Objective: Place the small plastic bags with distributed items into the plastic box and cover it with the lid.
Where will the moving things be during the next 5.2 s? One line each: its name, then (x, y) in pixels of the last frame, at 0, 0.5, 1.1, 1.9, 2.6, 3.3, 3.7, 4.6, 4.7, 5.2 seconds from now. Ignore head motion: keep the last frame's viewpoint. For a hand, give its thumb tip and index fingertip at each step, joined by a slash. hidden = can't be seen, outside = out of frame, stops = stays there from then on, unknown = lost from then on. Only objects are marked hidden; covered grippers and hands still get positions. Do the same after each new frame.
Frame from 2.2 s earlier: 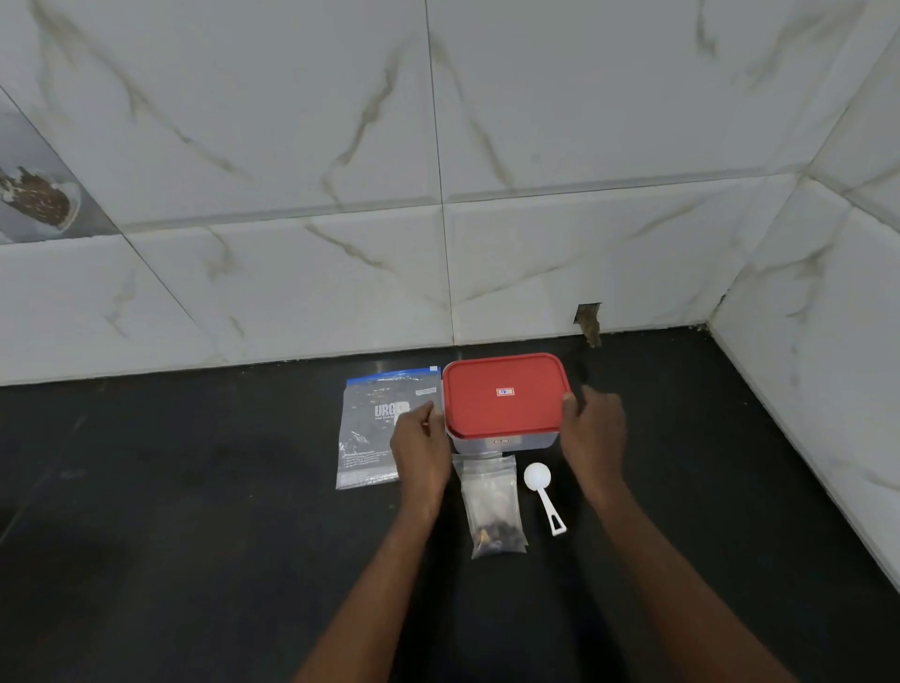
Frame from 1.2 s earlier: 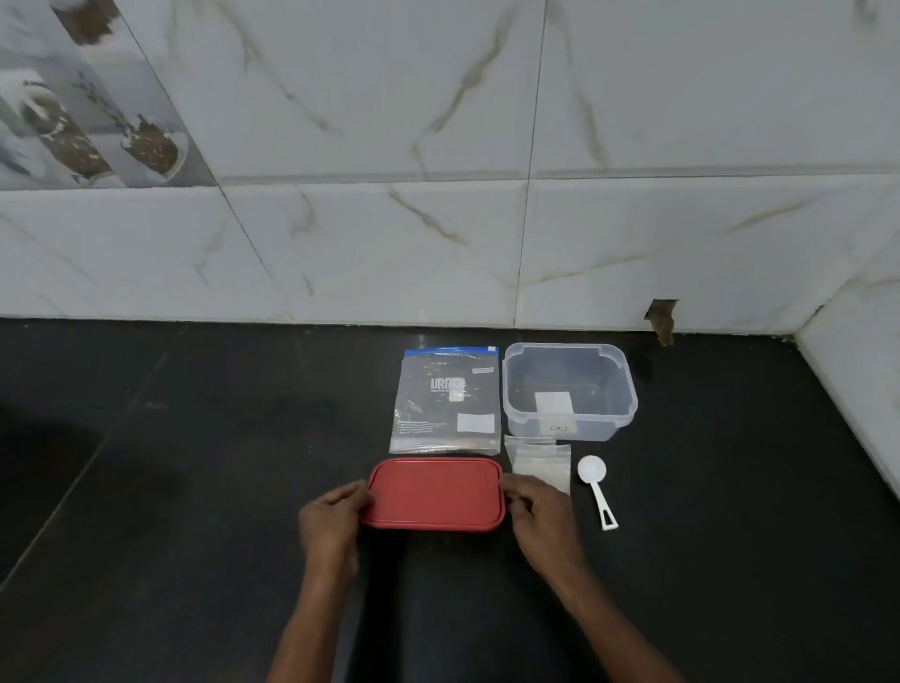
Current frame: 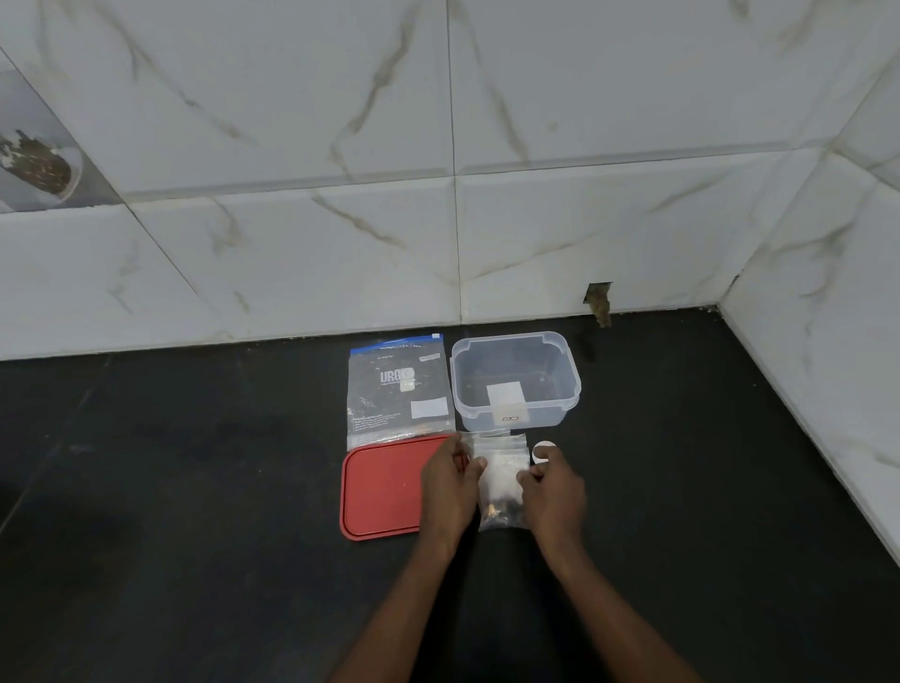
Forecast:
small clear bag with dark items: (502, 483) (505, 478) (498, 444) (521, 366) (539, 384) stops
small clear bag with pale items: hidden hidden (513, 478) (513, 478) (513, 478) (500, 471) (502, 474) (503, 480) (502, 482) (502, 459)
left hand: (481, 464)/(480, 442) (487, 459)/(473, 442) (489, 455)/(492, 441) (505, 368)/(501, 372) (517, 380)/(509, 372) (449, 445)/(456, 437) (462, 441)/(464, 433) (470, 451)/(473, 449) (473, 457)/(475, 450) (484, 457)/(483, 446)
right hand: (524, 474)/(530, 457) (525, 468)/(522, 465) (521, 424)/(520, 415) (575, 378)/(583, 358) (574, 387)/(571, 367) (516, 452)/(524, 450) (521, 455)/(524, 458) (523, 462)/(524, 460) (518, 460)/(521, 456) (523, 440)/(526, 436)

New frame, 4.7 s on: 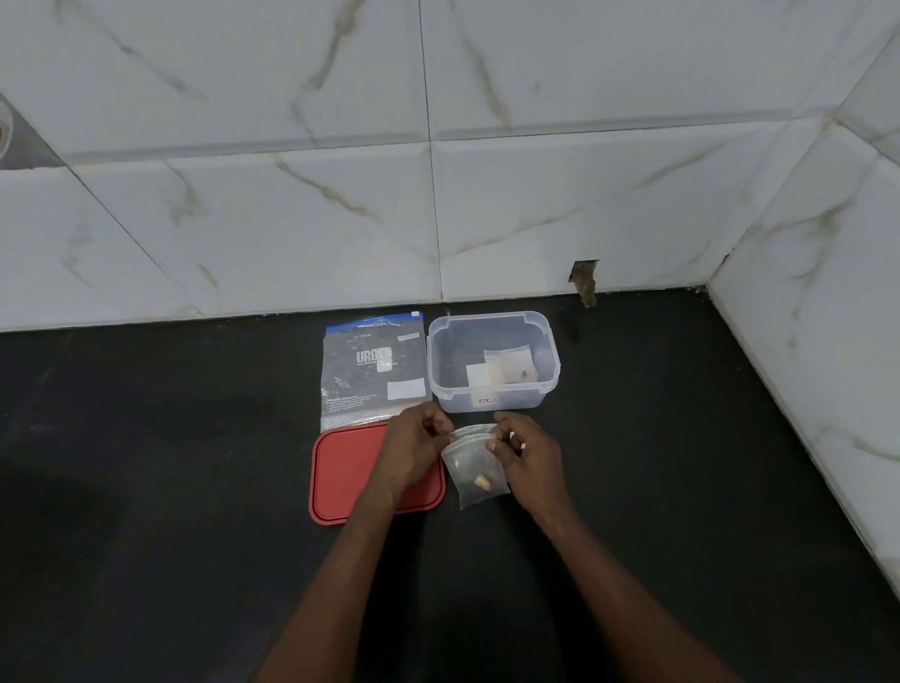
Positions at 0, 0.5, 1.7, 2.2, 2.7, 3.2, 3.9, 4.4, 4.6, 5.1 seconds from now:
small clear bag with pale items: (475, 468) (475, 445) (464, 358) (466, 366) (490, 370) (489, 369) (481, 370) (462, 373) stops
left hand: (449, 440)/(449, 434) (458, 441)/(457, 431) (432, 371)/(420, 358) (425, 358)/(418, 341) (477, 376)/(479, 356) (474, 378)/(472, 358) (463, 347)/(466, 337) (436, 364)/(421, 329) (440, 366)/(422, 332) (310, 476)/(303, 483)
right hand: (494, 444)/(496, 440) (498, 424)/(501, 421) (486, 358)/(491, 346) (491, 355)/(499, 344) (501, 368)/(500, 361) (507, 368)/(508, 360) (500, 362)/(495, 351) (549, 343)/(547, 352) (551, 347)/(549, 359) (491, 416)/(488, 429)

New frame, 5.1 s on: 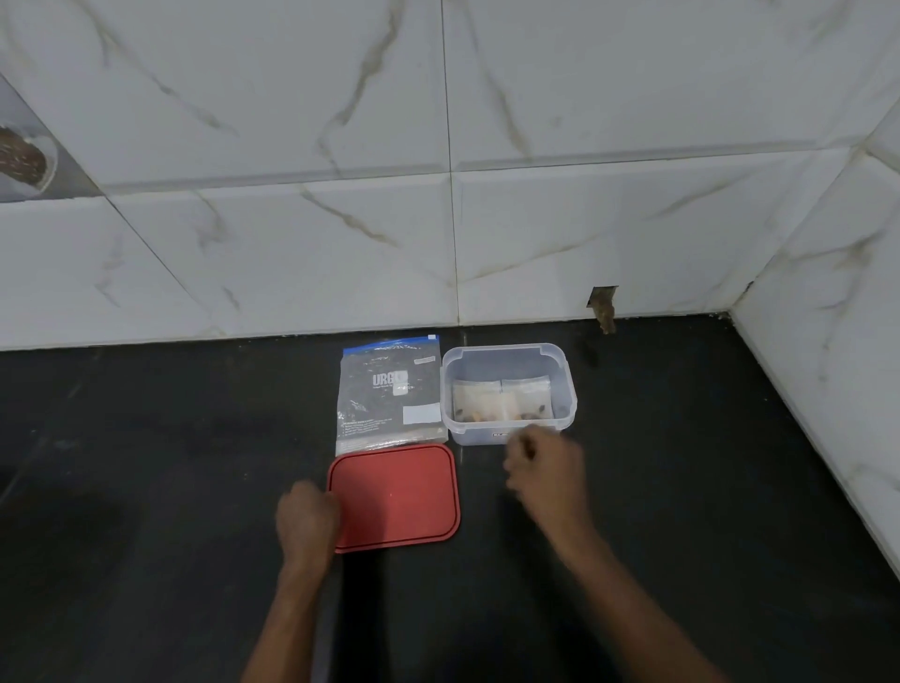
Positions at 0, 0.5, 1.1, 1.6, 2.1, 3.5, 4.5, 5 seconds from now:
red plastic lid: (394, 497) (380, 456) (511, 359) (506, 381) stops
white measuring spoon: (546, 483) (546, 483) (546, 483) (546, 483) (546, 483) (546, 483) (546, 362) (541, 377)
left hand: (324, 501)/(317, 508) (308, 431)/(314, 465) (455, 374)/(458, 368) (447, 403)/(439, 385) (439, 343)/(446, 367) (426, 431)/(399, 400) (415, 445)/(384, 408) (413, 453)/(382, 416)
right hand: (508, 446)/(505, 459) (443, 414)/(444, 420) (579, 360)/(570, 351) (576, 401)/(572, 384) (550, 342)/(559, 324) (560, 472)/(565, 490) (550, 380)/(552, 394) (549, 382)/(553, 384)

